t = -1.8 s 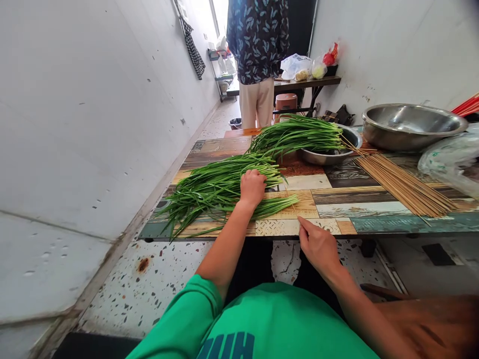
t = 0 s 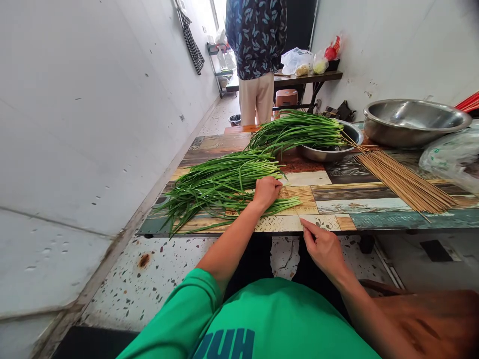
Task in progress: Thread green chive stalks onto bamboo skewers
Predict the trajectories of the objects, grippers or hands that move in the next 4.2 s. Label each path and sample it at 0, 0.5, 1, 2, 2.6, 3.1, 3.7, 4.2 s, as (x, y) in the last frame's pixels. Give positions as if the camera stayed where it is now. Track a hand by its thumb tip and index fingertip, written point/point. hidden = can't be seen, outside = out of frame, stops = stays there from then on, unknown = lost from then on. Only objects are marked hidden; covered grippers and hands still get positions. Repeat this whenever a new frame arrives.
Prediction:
left hand: (280, 186)/(283, 187) (279, 187)/(283, 186) (279, 187)/(284, 187) (271, 180)/(274, 181) (276, 183)/(279, 185) stops

